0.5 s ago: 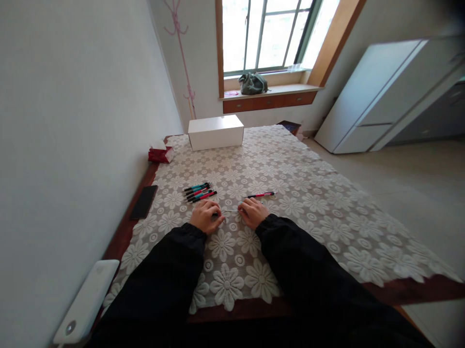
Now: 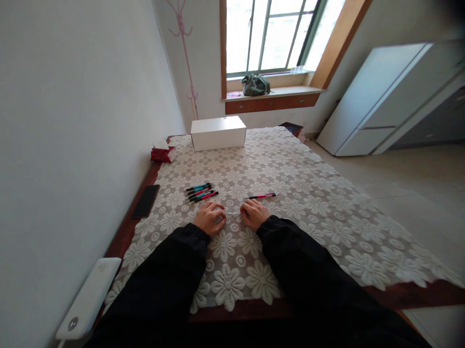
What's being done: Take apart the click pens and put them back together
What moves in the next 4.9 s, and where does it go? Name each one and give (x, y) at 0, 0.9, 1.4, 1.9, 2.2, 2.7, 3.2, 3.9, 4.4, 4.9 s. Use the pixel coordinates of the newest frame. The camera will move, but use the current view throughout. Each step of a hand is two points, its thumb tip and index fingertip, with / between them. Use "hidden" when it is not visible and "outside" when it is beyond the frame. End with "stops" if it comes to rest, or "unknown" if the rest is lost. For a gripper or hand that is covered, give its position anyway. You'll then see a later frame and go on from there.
blue click pen barrel: hidden (247, 207) (248, 206) (258, 206) (259, 205) (257, 206) (257, 207) (257, 209) (249, 212) (240, 214)
left hand: (224, 221)/(225, 221) (214, 214)/(219, 212) (224, 222)/(225, 221) (220, 219)/(221, 219) (221, 220)/(221, 219) (219, 219)/(220, 217) (224, 221)/(225, 215) (224, 218)/(224, 219) stops
right hand: (244, 213)/(242, 214) (251, 207)/(247, 207) (253, 206)/(247, 207) (263, 203)/(258, 204) (257, 207)/(254, 205) (253, 211)/(251, 208) (245, 215)/(244, 216) (254, 212)/(252, 211) (247, 215)/(245, 215) (239, 217)/(236, 217)

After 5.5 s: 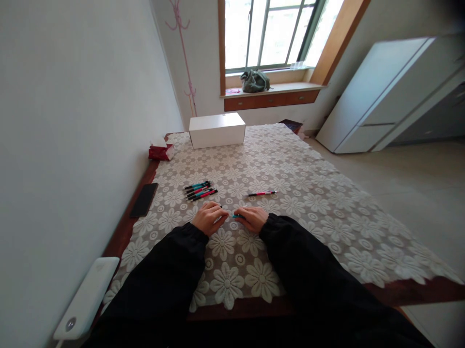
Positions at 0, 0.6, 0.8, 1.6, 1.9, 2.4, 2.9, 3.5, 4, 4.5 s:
left hand: (227, 216)/(228, 217) (229, 218)/(227, 219) (229, 219)/(228, 219) (226, 216)/(226, 216) (225, 215)/(225, 215) (227, 217)/(226, 217) (215, 219)/(219, 214) (222, 218)/(222, 218) (222, 218)/(222, 218) (227, 219)/(227, 220)

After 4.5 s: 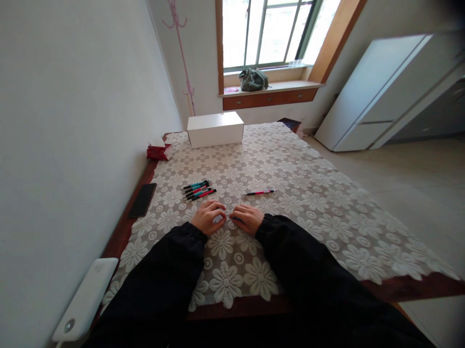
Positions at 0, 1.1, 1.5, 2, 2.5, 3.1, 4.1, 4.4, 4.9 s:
left hand: (225, 219)/(225, 220) (220, 213)/(222, 211) (227, 220)/(227, 214) (226, 218)/(226, 219) (221, 216)/(221, 217) (228, 220)/(228, 215) (226, 216)/(226, 214) (225, 215)/(229, 213) (227, 215)/(225, 214)
right hand: (232, 221)/(230, 220) (258, 205)/(255, 205) (241, 215)/(239, 216) (236, 218)/(231, 218) (248, 206)/(243, 203) (235, 216)/(233, 216) (232, 220)/(226, 212) (239, 210)/(238, 210) (239, 217)/(229, 212)

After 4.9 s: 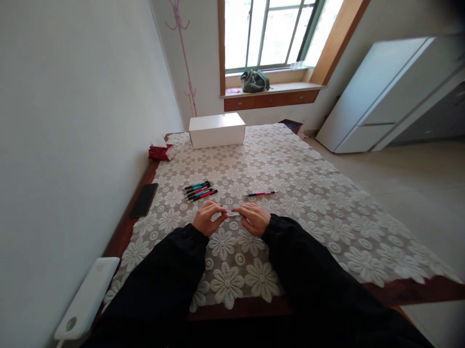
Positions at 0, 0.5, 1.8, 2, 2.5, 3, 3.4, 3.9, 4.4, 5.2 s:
blue click pen barrel: (240, 214) (235, 219) (251, 201) (248, 205) (249, 208) (250, 204) (245, 208) (241, 210) (236, 214) (236, 214)
left hand: (228, 216)/(227, 215) (229, 219)/(229, 216) (224, 213)/(223, 214) (222, 210)/(221, 211) (219, 208)/(219, 208) (219, 208)/(219, 208) (221, 210)/(221, 211) (222, 212)/(223, 213) (227, 216)/(226, 217) (227, 217)/(227, 217)
right hand: (240, 218)/(231, 213) (232, 222)/(225, 211) (247, 202)/(244, 202) (245, 207)/(241, 208) (248, 201)/(249, 195) (244, 206)/(242, 205) (241, 210)/(238, 209) (238, 213)/(236, 211) (234, 219)/(232, 218) (235, 217)/(232, 217)

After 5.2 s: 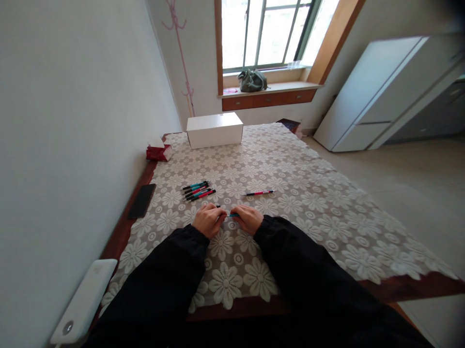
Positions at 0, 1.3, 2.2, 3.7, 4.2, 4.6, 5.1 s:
black pen grip section: (218, 206) (217, 206) (219, 209) (223, 214) stops
left hand: (225, 216)/(226, 217) (221, 211)/(221, 203) (218, 212)/(220, 211) (225, 217)/(226, 214) stops

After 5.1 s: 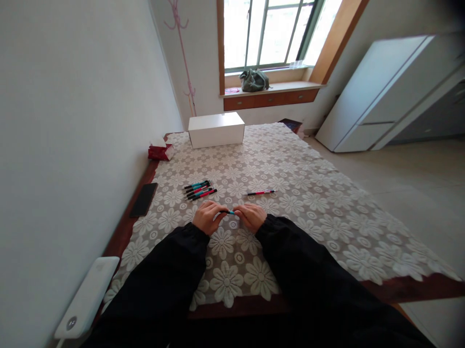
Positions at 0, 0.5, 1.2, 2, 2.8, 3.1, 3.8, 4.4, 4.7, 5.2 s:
blue click pen barrel: (233, 213) (233, 213) (235, 211) (254, 198) (259, 197) (261, 198) (266, 198) stops
black pen grip section: (225, 212) (224, 212) (226, 211) (246, 200) (250, 197) stops
red click pen with black grip: (205, 193) (205, 193) (205, 193) (205, 193) (206, 199) (206, 203) (223, 208) (229, 209) (231, 207) (233, 213)
left hand: (226, 214)/(227, 212) (225, 213)/(226, 212) (226, 214)/(225, 214) (218, 205)/(218, 198) (206, 204)/(206, 197) (207, 204)/(208, 203) (224, 208)/(222, 205) (226, 214)/(226, 208) (223, 212)/(224, 207) (227, 215)/(226, 212)
right hand: (234, 214)/(235, 213) (234, 214)/(235, 213) (236, 214)/(237, 214) (254, 198)/(252, 197) (262, 196)/(255, 194) (260, 194)/(254, 188) (234, 217)/(232, 216) (240, 208)/(237, 207) (239, 208)/(238, 206) (236, 214)/(239, 217)

